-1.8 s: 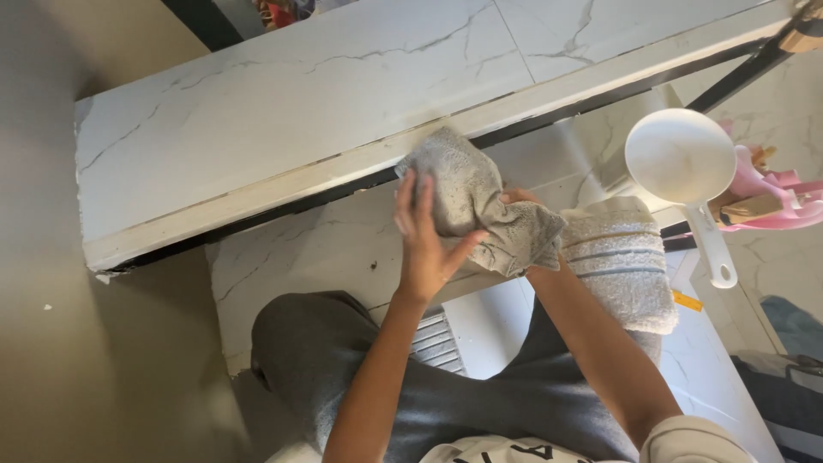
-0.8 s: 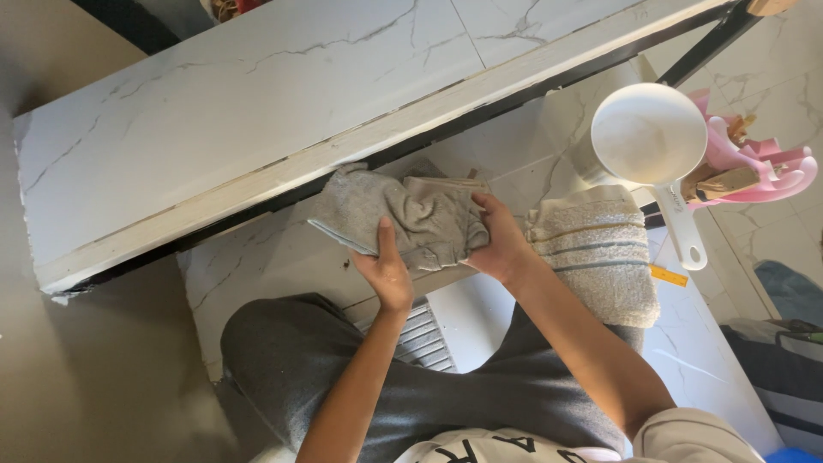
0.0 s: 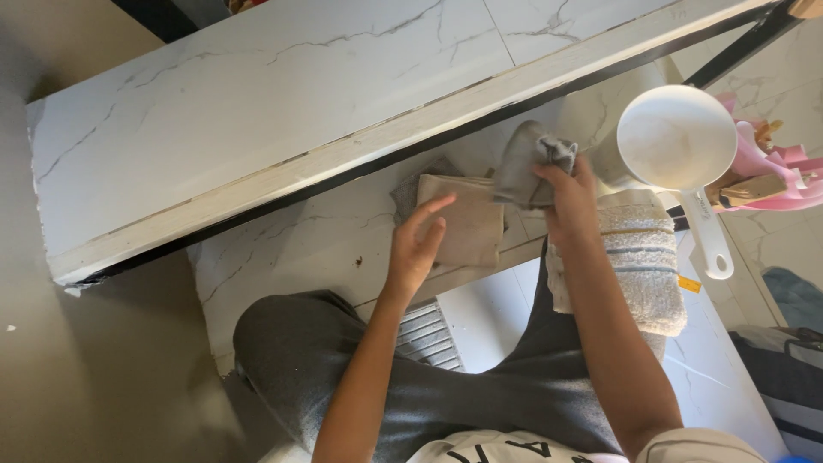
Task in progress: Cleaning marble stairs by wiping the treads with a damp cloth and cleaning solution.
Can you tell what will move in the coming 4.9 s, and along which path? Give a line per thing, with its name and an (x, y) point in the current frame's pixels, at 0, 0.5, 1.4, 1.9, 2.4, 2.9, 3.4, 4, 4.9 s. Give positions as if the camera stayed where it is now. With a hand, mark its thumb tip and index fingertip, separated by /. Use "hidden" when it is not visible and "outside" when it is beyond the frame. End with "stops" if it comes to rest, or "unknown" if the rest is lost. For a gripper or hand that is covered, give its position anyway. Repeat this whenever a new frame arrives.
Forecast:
crumpled light grey cloth: (534, 165) (538, 168) (512, 189) stops
striped white towel: (624, 261) (624, 261) (593, 263) (541, 196) (454, 78) (461, 95) (542, 231) (524, 264) (524, 264)
beige folded cloth: (460, 221) (460, 221) (460, 221) (460, 221) (460, 221) (460, 221) (454, 233) (447, 146) (394, 102)
left hand: (445, 223)/(456, 198) (452, 225)/(453, 198) (550, 232)/(522, 216) (489, 187)/(457, 159) (373, 88)/(322, 56) (349, 95)/(329, 67) (436, 241)/(415, 220) (412, 146)/(383, 104) (281, 111)/(231, 83)
right hand: (529, 166)/(545, 146) (497, 202)/(525, 161) (618, 219)/(627, 182) (593, 150)/(584, 93) (403, 100)/(396, 43) (415, 103)/(417, 84) (511, 225)/(514, 199) (473, 150)/(498, 83) (351, 128)/(337, 65)

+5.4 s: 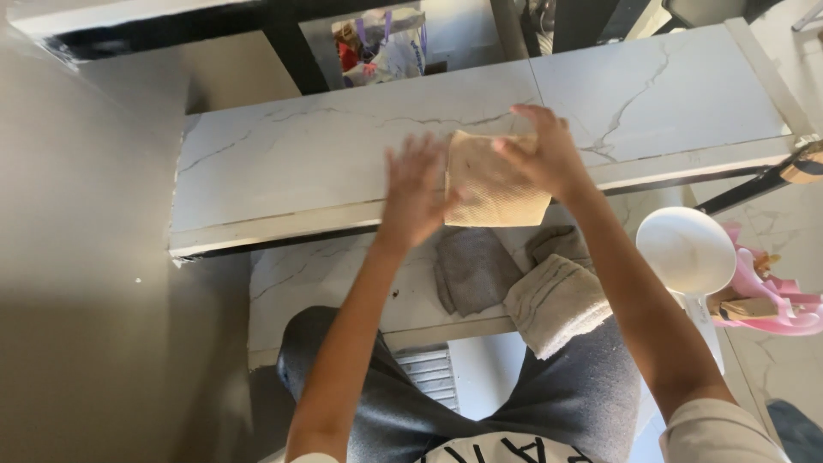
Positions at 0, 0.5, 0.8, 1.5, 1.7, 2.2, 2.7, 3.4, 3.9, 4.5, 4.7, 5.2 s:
beige folded cloth: (496, 180) (507, 189) (507, 165) (506, 98) (423, 177) (474, 117) (562, 105) (439, 195) (473, 162) (622, 160) (749, 125) (736, 118)
left hand: (466, 200)/(450, 140) (478, 171)/(491, 142) (458, 125)/(459, 109) (361, 163)/(334, 135) (359, 163)/(331, 137) (451, 186)/(444, 149) (510, 199)/(509, 164) (403, 210)/(415, 194) (436, 173)/(446, 150) (566, 170)/(544, 127) (568, 176)/(547, 126) (578, 166)/(547, 128)
right hand: (489, 151)/(509, 113) (541, 167)/(530, 143) (523, 126)/(514, 119) (460, 98)/(459, 76) (398, 194)/(378, 174) (443, 120)/(437, 103) (509, 98)/(514, 79) (420, 201)/(404, 176) (440, 180)/(429, 158) (570, 178)/(567, 137) (684, 128)/(707, 106) (685, 123)/(712, 93)

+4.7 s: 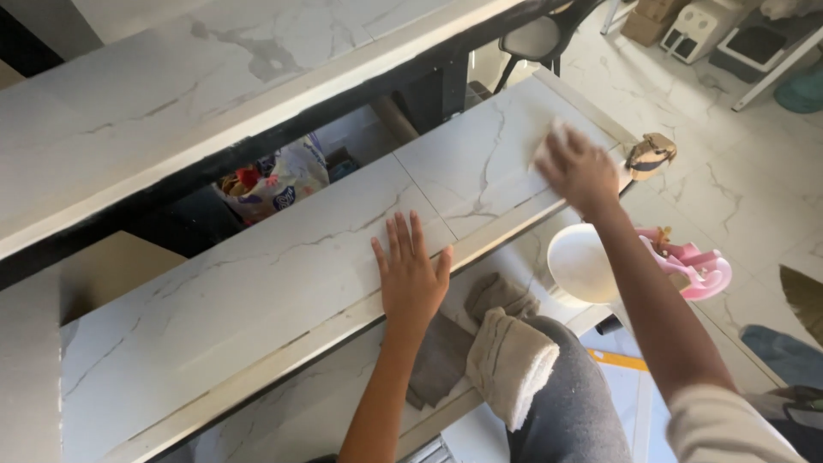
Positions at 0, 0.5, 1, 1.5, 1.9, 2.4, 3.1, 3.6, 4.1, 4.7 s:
beige folded cloth: (572, 157) (560, 154) (510, 178) (498, 182) (554, 90) (519, 132) (543, 124) (468, 125) (458, 131) (464, 126)
left hand: (451, 251)/(414, 215) (454, 241)/(417, 214) (445, 232)/(422, 212) (449, 227)/(425, 207) (445, 230)/(422, 205) (441, 229)/(417, 207) (428, 234)/(411, 210) (431, 233)/(414, 211) (437, 232)/(415, 210) (439, 227)/(418, 206)
right hand: (530, 170)/(540, 146) (530, 165)/(538, 135) (490, 183)/(481, 151) (476, 191)/(472, 172) (524, 88)/(540, 61) (494, 139)/(488, 114) (514, 128)/(518, 104) (453, 108)/(462, 91) (450, 132)/(440, 125) (456, 127)/(442, 122)

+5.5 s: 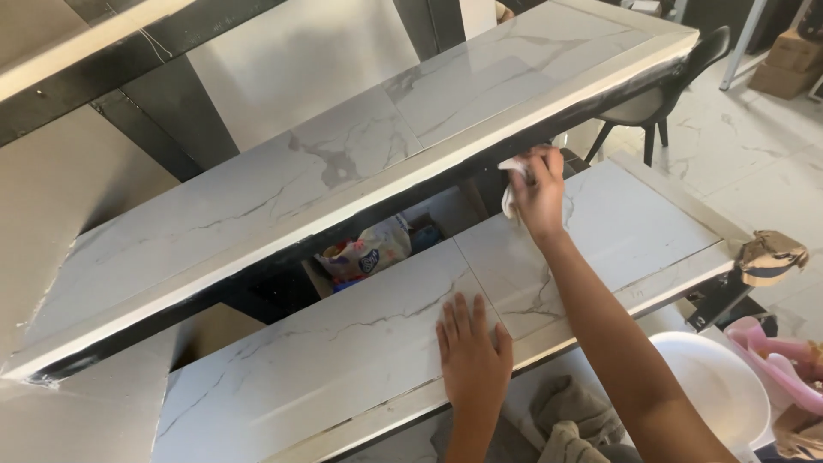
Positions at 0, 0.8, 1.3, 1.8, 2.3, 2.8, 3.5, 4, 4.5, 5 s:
beige folded cloth: (521, 183) (527, 212) (406, 312) (269, 334) (253, 322) (253, 320) (291, 330) (198, 375) (137, 423) (179, 460)
left hand: (500, 326)/(479, 299) (494, 332)/(472, 304) (320, 396)/(312, 374) (267, 404)/(268, 387) (268, 406)/(264, 389) (265, 405)/(254, 389) (175, 458)/outside outside outside outside
right hand: (512, 175)/(514, 166) (520, 203)/(513, 198) (389, 315)/(383, 302) (259, 326)/(264, 317) (249, 329)/(241, 327) (251, 327)/(239, 327) (269, 355)/(277, 336) (176, 406)/(201, 388) (120, 456)/(134, 438) outside/(177, 461)

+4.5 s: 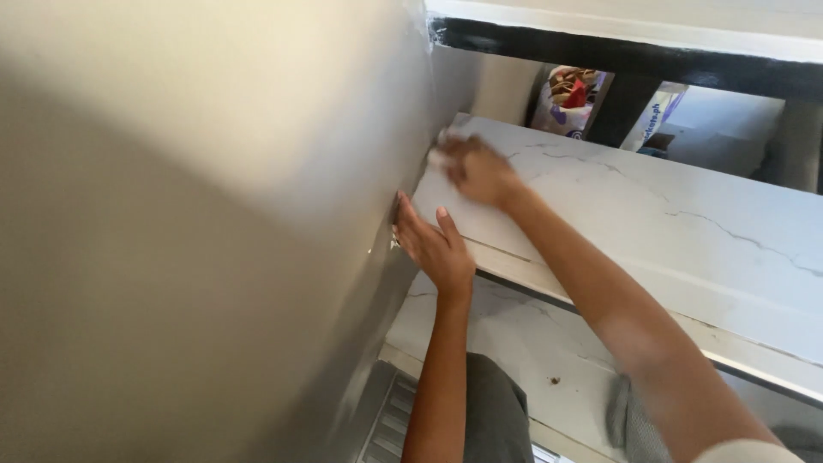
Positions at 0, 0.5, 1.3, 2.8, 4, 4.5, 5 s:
beige folded cloth: (453, 153) (465, 213) outside outside outside outside outside
left hand: (439, 209)/(400, 194) (455, 215)/(430, 196) (687, 273)/(660, 235) outside outside/(816, 287) (818, 339)/(803, 288) (798, 335)/(787, 288)
right hand: (432, 172)/(435, 163) (459, 225)/(463, 213) outside outside outside outside outside

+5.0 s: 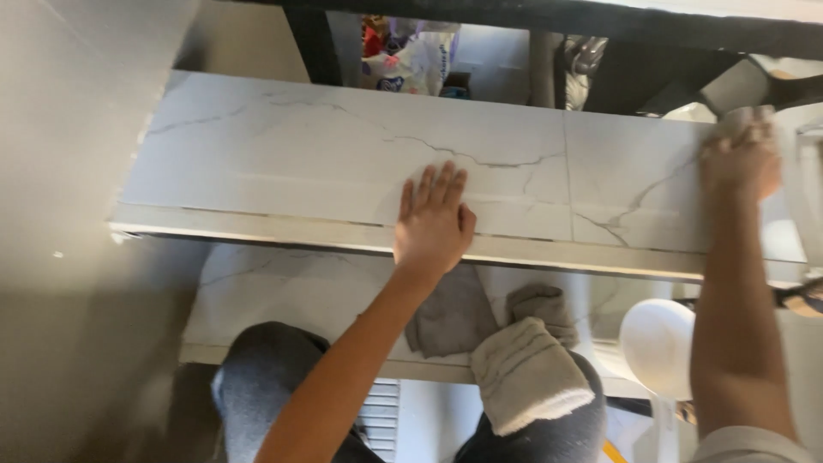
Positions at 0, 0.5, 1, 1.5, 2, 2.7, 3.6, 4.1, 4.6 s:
striped white towel: (530, 376) (530, 376) (530, 376) (530, 376) (530, 376) (530, 376) (517, 367) (511, 347) (472, 265)
beige folded cloth: (738, 136) (490, 206) (504, 163) (413, 217) (437, 310) (661, 422) (470, 360) stops
left hand: (466, 206)/(460, 171) (498, 287)/(515, 282) (270, 148)/(236, 124) (255, 147)/(215, 133) (411, 255)/(378, 217) (468, 333)/(455, 305) (491, 330)/(475, 306) (502, 356)/(485, 319) (432, 249)/(405, 202)
right hand: (719, 133)/(752, 117) (489, 212)/(487, 180) (496, 162)/(511, 132) (414, 215)/(421, 196) (451, 290)/(452, 273) (560, 349)/(542, 325) (528, 381)/(535, 365) (576, 353)/(577, 343) (586, 319)/(578, 312)

